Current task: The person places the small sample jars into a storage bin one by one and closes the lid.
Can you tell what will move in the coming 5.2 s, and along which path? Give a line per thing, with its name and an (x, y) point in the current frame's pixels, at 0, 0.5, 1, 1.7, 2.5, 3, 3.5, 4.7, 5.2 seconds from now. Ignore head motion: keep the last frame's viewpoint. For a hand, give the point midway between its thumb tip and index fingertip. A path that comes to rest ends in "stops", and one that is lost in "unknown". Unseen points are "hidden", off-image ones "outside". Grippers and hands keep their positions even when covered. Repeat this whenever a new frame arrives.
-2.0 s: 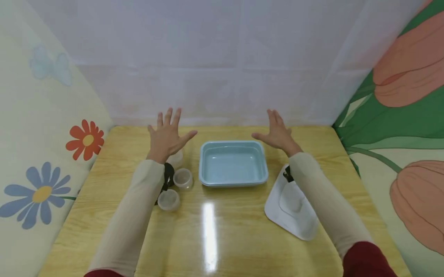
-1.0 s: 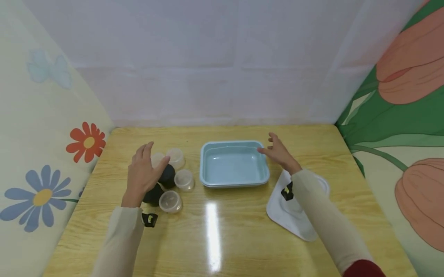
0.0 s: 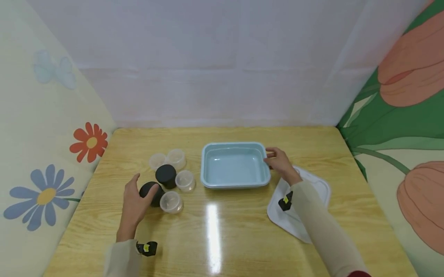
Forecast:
black sample jar: (151, 193) (151, 193) (150, 193) (148, 193) (142, 185) (152, 173) (168, 164) (214, 150) (233, 148)
left hand: (139, 179) (142, 186) (145, 190) (140, 190) (133, 182) (146, 170) (161, 161) (208, 146) (226, 144)

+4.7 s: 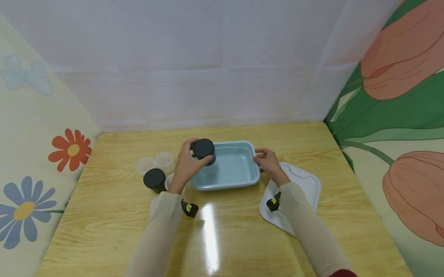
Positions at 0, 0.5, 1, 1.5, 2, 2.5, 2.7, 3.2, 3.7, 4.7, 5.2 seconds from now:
black sample jar: (204, 151) (223, 148) (235, 151) (239, 153) (241, 154) stops
left hand: (198, 147) (216, 145) (228, 150) (232, 152) (233, 153) (232, 152) (228, 150) (217, 147) (200, 149) (163, 170) (151, 183)

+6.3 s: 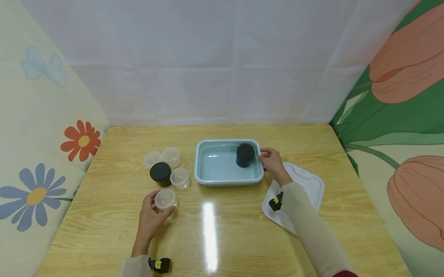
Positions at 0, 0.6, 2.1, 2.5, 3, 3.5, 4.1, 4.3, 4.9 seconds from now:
clear plastic sample jar: (166, 200) (165, 198) (186, 173) (199, 165) (214, 158) (225, 158) (235, 162) (237, 165) (242, 167)
left hand: (159, 199) (159, 197) (181, 173) (193, 164) (209, 158) (219, 158) (229, 163) (231, 165) (235, 168)

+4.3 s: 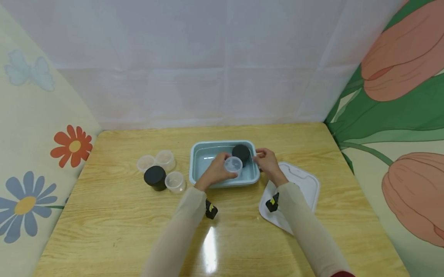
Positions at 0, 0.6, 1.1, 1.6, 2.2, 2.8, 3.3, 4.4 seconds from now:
clear plastic sample jar: (233, 166) (238, 168) (242, 169) stops
left hand: (227, 167) (231, 169) (235, 171) (234, 171) (229, 168) (216, 161) (194, 159) (169, 172)

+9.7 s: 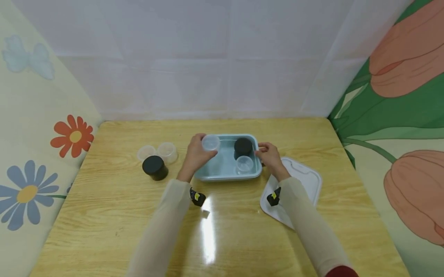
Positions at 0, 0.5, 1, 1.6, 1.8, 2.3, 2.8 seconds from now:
clear plastic sample jar: (210, 144) (220, 145) (225, 147) (226, 149) stops
left hand: (204, 143) (213, 145) (218, 147) (218, 148) (218, 149) (217, 148) (210, 141)

